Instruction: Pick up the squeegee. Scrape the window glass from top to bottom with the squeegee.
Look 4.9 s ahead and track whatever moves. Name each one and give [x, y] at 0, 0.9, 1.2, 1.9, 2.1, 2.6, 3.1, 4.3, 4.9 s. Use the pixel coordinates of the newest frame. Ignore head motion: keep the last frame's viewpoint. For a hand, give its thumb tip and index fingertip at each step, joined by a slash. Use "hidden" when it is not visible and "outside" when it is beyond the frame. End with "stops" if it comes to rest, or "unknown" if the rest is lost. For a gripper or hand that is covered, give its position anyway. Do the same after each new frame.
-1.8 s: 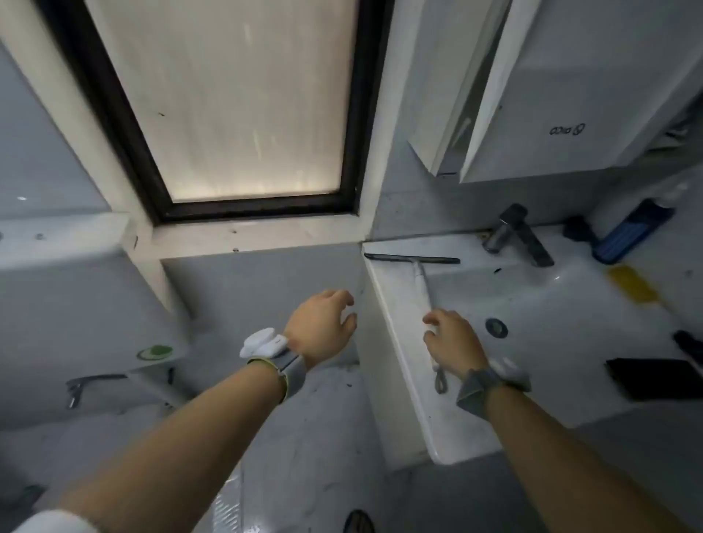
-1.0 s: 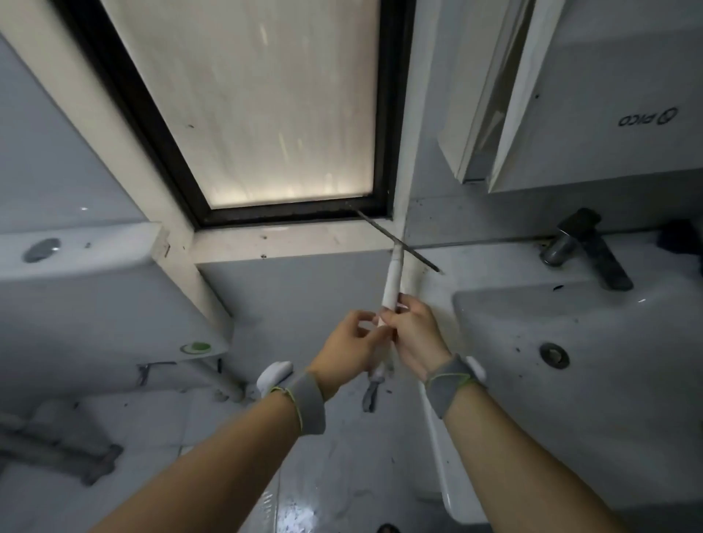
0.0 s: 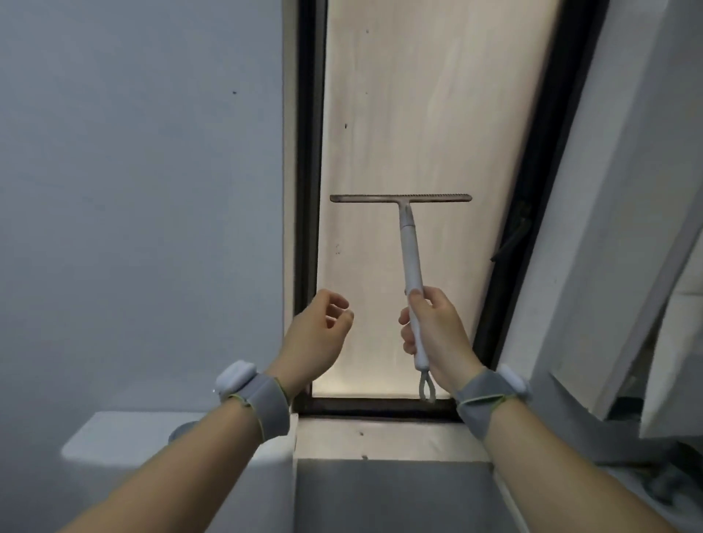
white-handled squeegee: [411, 257] [428, 36] outside outside outside outside outside outside outside
left hand: [350, 309]/[348, 306] [328, 55]/outside [303, 24]/outside [280, 34]/outside [282, 31]/outside [283, 29]/outside [280, 34]/outside [318, 55]/[325, 34] [323, 51]/[320, 40]
right hand: [414, 291]/[405, 293] [435, 66]/[422, 75] [427, 3]/[420, 9] outside outside outside outside outside/[490, 9] outside

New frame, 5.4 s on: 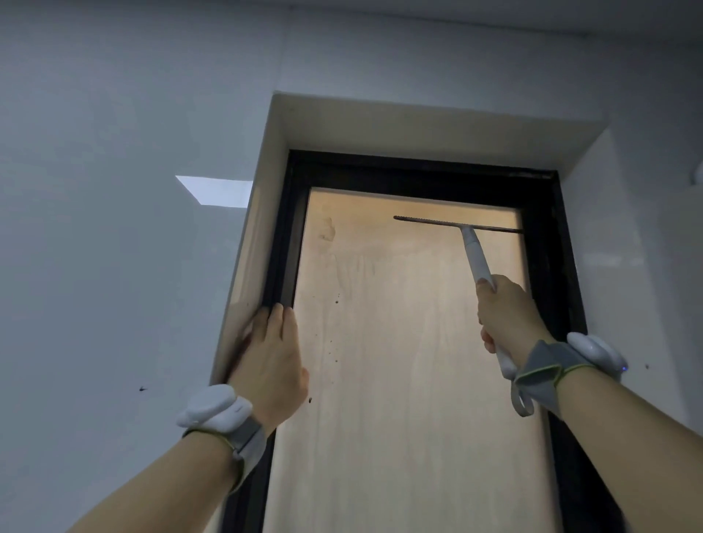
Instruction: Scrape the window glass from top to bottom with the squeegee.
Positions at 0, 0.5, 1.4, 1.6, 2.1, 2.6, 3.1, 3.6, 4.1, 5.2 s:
white-handled squeegee: [479, 266] [480, 240] [483, 283] [487, 308] [483, 272] [489, 321] [484, 328] [480, 309] [424, 288] [385, 297]
left hand: [297, 355]/[286, 302] [287, 355]/[283, 309] [278, 384]/[282, 336] [283, 378]/[283, 332] [279, 385]/[281, 342] [282, 389]/[282, 342] [274, 403]/[274, 352] [288, 392]/[277, 342] [289, 386]/[283, 336] [283, 387]/[289, 350]
right hand: [484, 280]/[474, 295] [484, 250]/[479, 269] [484, 300]/[486, 322] [490, 328]/[491, 348] [484, 289]/[488, 310] [492, 341]/[493, 362] [484, 351]/[486, 371] [480, 326]/[484, 349] [421, 307]/[427, 326] [380, 316]/[388, 336]

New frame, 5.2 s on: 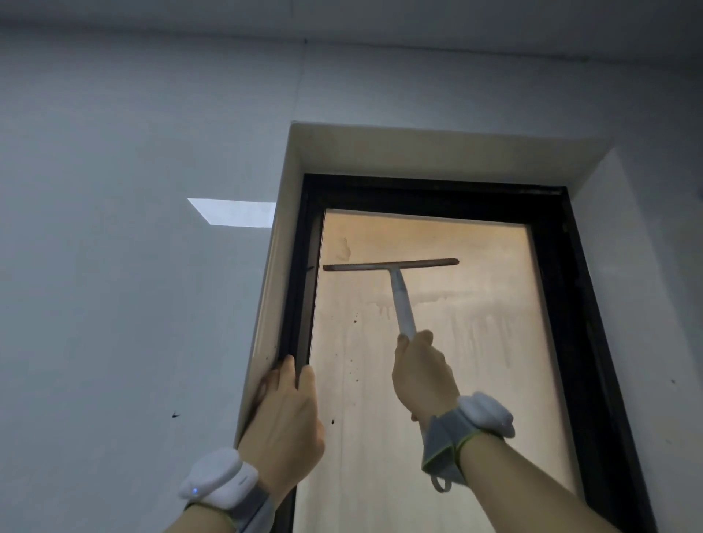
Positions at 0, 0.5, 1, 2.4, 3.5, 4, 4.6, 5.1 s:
white-handled squeegee: [404, 313] [403, 259] [406, 338] [397, 274] [447, 278] [463, 267] [473, 257] [480, 311]
left hand: [308, 406]/[311, 369] [310, 404]/[311, 381] [313, 414]/[324, 393] [268, 398]/[291, 360] [273, 418]/[283, 372] stops
right hand: [401, 333]/[409, 352] [399, 272]/[408, 283] [407, 356]/[418, 376] [392, 293]/[404, 307] [447, 293]/[460, 313] [461, 280]/[474, 302] [474, 269]/[481, 291] [484, 326]/[493, 347]

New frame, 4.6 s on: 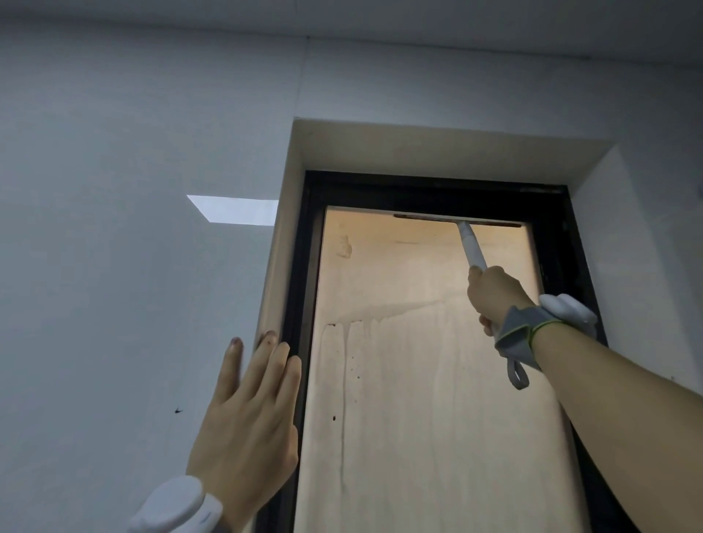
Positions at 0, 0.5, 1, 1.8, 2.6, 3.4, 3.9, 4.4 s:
white-handled squeegee: [475, 255] [481, 309] [499, 332] [492, 256] [498, 261] [513, 338] [524, 388] [505, 320]
left hand: [274, 414]/[282, 368] [273, 412]/[287, 366] [282, 430]/[297, 392] [286, 426]/[290, 388] [288, 423]/[297, 395] [297, 426]/[303, 396] [286, 448]/[296, 420] [293, 437]/[293, 427]
right hand: [475, 267]/[482, 289] [485, 324]/[494, 345] [508, 346]/[510, 374] [495, 268]/[496, 294] [497, 271]/[500, 295] [518, 354]/[521, 378] [530, 407]/[534, 436] [508, 331]/[512, 355]

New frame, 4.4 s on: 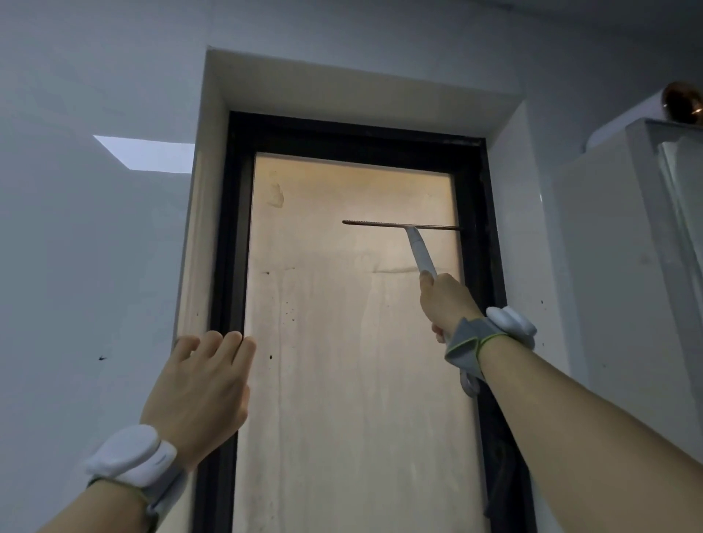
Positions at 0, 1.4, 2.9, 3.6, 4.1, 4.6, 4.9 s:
white-handled squeegee: [424, 262] [370, 280] [329, 279] [341, 350] [335, 293] [336, 359] [341, 398]
left hand: [229, 372]/[230, 365] [223, 397]/[228, 393] [219, 388]/[232, 375] [207, 422]/[222, 403] [206, 419]/[218, 411] [209, 417]/[220, 407] [214, 442]/[224, 427]
right hand: [425, 270]/[429, 291] [368, 295]/[371, 314] [329, 295]/[336, 316] [345, 365]/[358, 391] [338, 303]/[348, 329] [337, 381]/[348, 405] [345, 418]/[355, 445]

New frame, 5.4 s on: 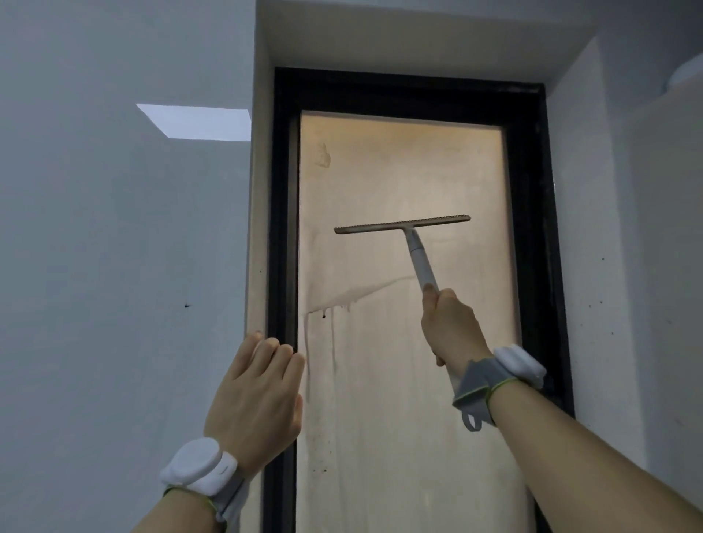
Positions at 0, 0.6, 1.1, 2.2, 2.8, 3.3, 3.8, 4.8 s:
white-handled squeegee: [423, 270] [448, 288] [458, 333] [478, 307] [487, 325] [481, 330] [488, 375] [434, 314]
left hand: [285, 378]/[286, 375] [289, 389]/[294, 368] [313, 416]/[302, 363] [312, 431]/[307, 378] [301, 450]/[298, 391] [305, 443]/[303, 384] [310, 424]/[307, 369] [302, 446]/[299, 388]
right hand: [429, 283]/[432, 308] [452, 303]/[452, 327] [463, 351]/[465, 376] [482, 322]/[476, 347] [493, 340]/[486, 367] [485, 347]/[478, 375] [496, 394]/[489, 424] [437, 326]/[425, 358]

